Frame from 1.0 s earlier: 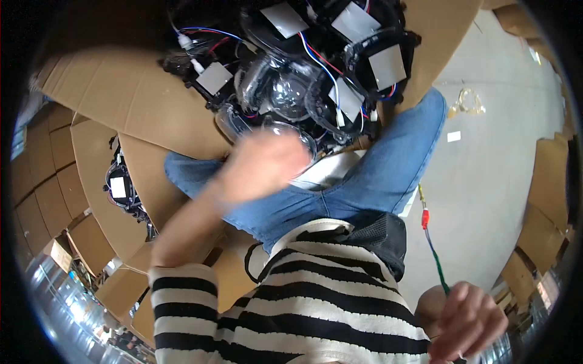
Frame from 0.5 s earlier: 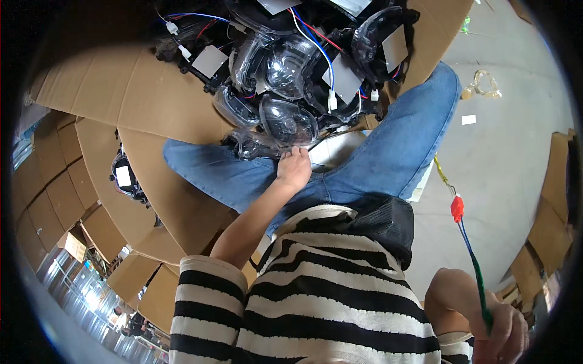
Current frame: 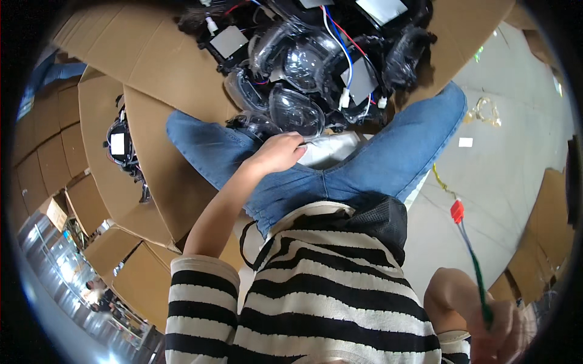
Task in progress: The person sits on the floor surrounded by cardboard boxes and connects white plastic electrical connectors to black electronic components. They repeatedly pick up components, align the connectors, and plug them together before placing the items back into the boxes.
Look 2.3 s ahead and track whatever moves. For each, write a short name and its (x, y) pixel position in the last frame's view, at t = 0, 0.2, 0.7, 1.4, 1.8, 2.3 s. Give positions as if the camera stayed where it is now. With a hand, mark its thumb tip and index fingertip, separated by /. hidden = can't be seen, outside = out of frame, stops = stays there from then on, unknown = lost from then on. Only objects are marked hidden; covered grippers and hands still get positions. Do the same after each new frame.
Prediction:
test cable with white plug and red clip: (473, 255) (439, 233) (338, 203) (329, 178) (349, 203) (335, 211)
black lamp with clear lens and wired white connectors: (253, 126) (252, 126) (268, 146) (260, 129) (268, 128) (270, 128)
left hand: (305, 149)/(300, 146) (297, 147)/(295, 136) (296, 184)/(309, 175) (300, 184)/(305, 150) (283, 184)/(295, 179) (287, 204)/(297, 196)

